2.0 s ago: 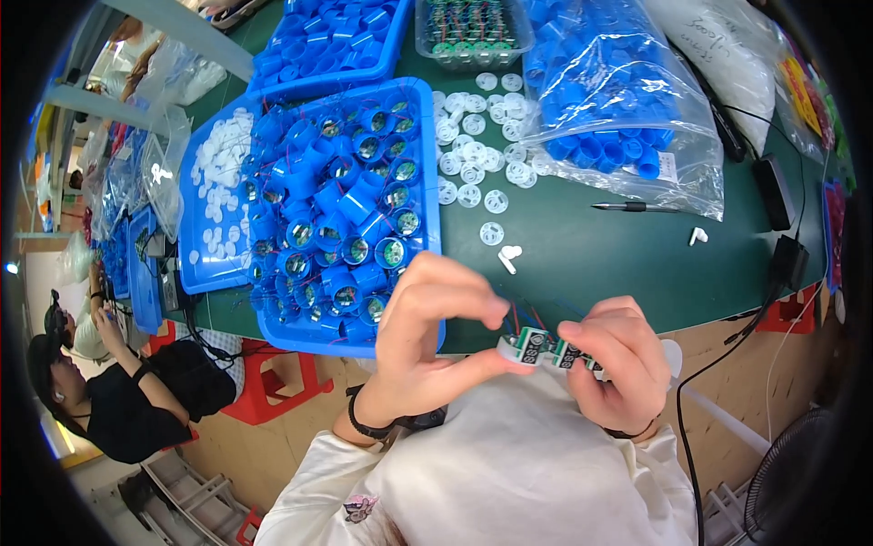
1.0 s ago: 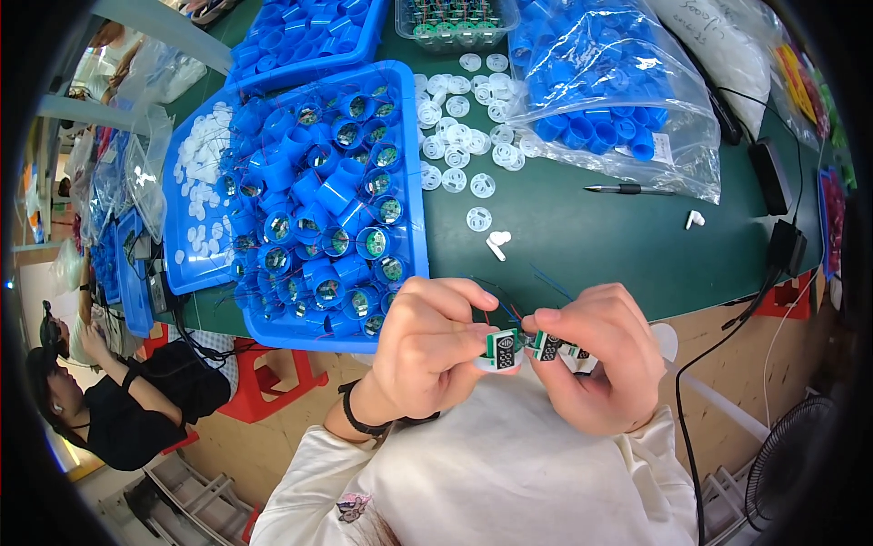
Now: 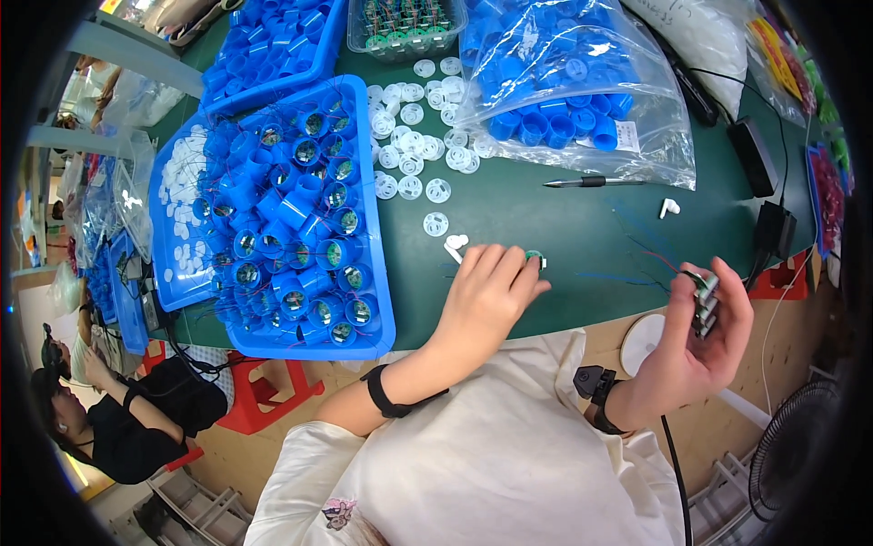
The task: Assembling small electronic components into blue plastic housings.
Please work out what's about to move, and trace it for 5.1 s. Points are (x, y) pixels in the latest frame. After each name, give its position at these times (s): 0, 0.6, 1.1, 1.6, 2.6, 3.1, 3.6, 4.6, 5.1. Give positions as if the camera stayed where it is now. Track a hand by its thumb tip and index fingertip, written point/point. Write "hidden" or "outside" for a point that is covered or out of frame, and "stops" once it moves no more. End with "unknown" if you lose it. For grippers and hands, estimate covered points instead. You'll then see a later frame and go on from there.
strip of green circuit boards with wires: (704, 303) (590, 264) (578, 268) (578, 259) (582, 261) (574, 260) (579, 276) stops
brown drink carton: hidden hidden hidden hidden hidden (98, 401) (463, 462) (535, 527) (547, 529)
left hand: (534, 285)/(532, 265) (310, 299)/(300, 254) unknown
right hand: (679, 275)/(712, 257) (586, 257)/(587, 237) (575, 266)/(575, 244) (582, 266)/(584, 246) (582, 260)/(587, 241) (573, 263)/(578, 235) (495, 537)/outside outside outside

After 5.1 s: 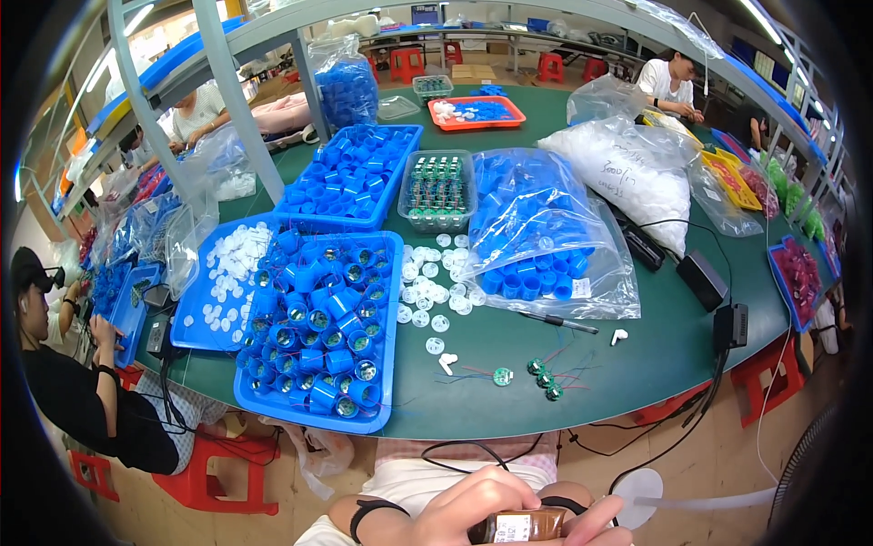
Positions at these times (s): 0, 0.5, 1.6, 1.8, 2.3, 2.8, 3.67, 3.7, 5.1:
brown drink carton: (522, 526) (520, 521) (539, 501) (546, 501) (554, 504) (556, 507) (571, 529) (574, 531) (564, 533)
left hand: outside/(555, 544) outside/(547, 536) (560, 544)/outside (563, 544)/outside (577, 533)/outside (571, 543)/outside outside outside outside
right hand: outside (553, 509)/(571, 530) (541, 523)/outside outside outside outside outside outside/(644, 545) (549, 394)/(551, 374)

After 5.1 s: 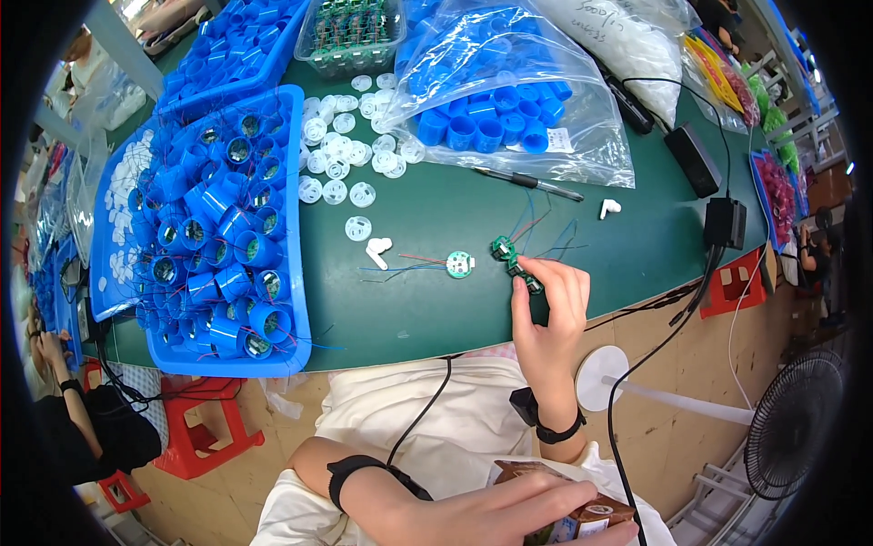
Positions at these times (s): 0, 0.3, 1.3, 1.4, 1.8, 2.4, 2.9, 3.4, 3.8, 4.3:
strip of green circuit boards with wires: (517, 266) (519, 267) (522, 265) (522, 265) (523, 265) (523, 265) (524, 266) (524, 266) (522, 264) (527, 286)
brown drink carton: (570, 508) (571, 506) (569, 505) (569, 504) (571, 505) (574, 506) (573, 506) (573, 506) (561, 497) (101, 367)
left hand: outside outside outside/(629, 519) outside/(606, 524) outside/(648, 525) outside/(602, 527) outside/(628, 525) outside outside/(567, 545) (111, 400)/(103, 212)

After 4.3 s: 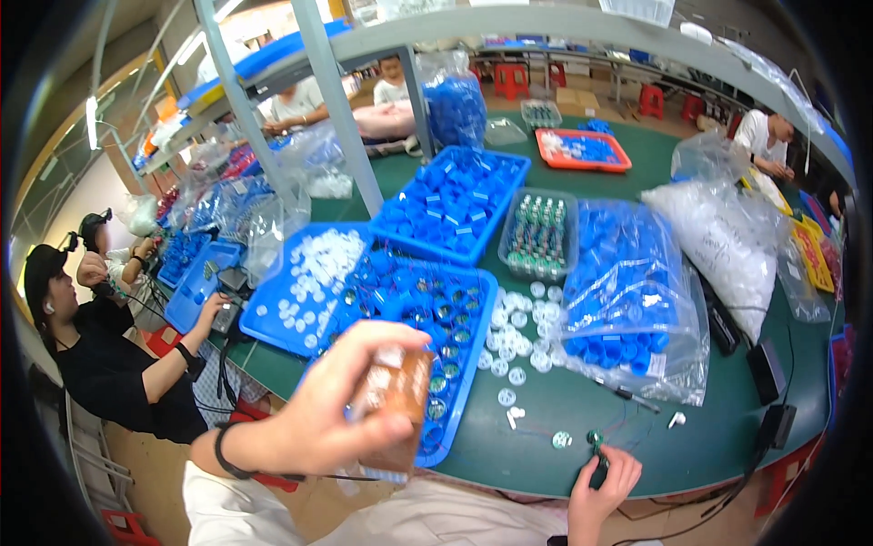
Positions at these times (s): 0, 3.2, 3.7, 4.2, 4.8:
strip of green circuit boards with wires: (599, 459) (606, 434) stops
right hand: (599, 463)/(606, 451) (603, 447)/(618, 433) unknown

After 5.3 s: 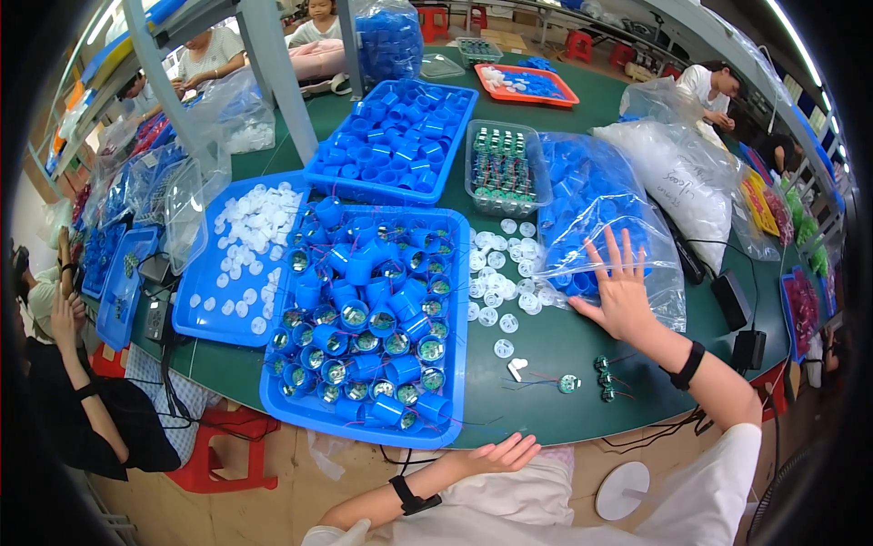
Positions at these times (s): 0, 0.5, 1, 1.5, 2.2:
clear bag of blue housings: (604, 225) (598, 207) (590, 191) (588, 190) (601, 203)
left hand: (523, 455)/(536, 445) (507, 464)/(527, 454) (503, 465)/(525, 454) (512, 455)/(527, 447) (509, 448)/(521, 446)
right hand: (577, 304)/(590, 242) (574, 274)/(580, 213) (566, 241)/(574, 187) (567, 248)/(573, 195) (680, 335)/(681, 335)

